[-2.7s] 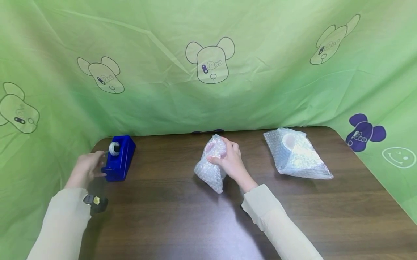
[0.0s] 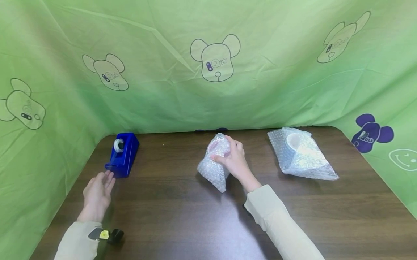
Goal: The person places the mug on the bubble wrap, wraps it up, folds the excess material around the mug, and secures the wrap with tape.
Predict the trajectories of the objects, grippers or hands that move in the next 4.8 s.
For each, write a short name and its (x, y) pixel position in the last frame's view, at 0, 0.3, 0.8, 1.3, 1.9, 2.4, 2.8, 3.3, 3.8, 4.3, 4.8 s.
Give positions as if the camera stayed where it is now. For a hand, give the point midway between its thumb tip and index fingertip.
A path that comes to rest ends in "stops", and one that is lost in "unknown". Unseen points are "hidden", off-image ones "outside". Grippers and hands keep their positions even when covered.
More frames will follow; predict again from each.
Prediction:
strip of clear tape: (109, 167) (109, 167) (108, 170) (108, 170) (108, 170) (107, 171) (106, 177) (123, 167) (181, 153) (209, 145) (215, 142)
left hand: (107, 172) (105, 171) (105, 176) (107, 176) (109, 175) (107, 176) (106, 179) (122, 169) (183, 161) (212, 155) (219, 154)

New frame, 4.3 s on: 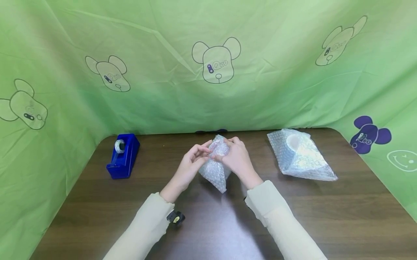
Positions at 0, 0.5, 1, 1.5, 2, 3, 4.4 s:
strip of clear tape: (210, 145) (216, 142) (220, 143) stops
left hand: (213, 156) (219, 155) (219, 157) (221, 158) (223, 157) (221, 151) (220, 149)

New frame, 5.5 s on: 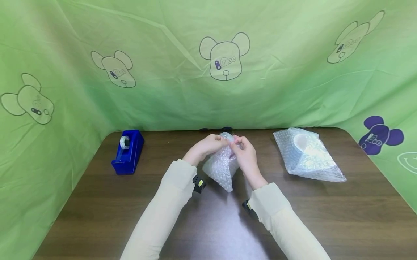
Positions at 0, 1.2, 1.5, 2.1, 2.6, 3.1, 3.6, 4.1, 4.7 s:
right hand: (237, 145) (237, 144) (239, 142) (235, 141) (236, 141) (242, 138) stops

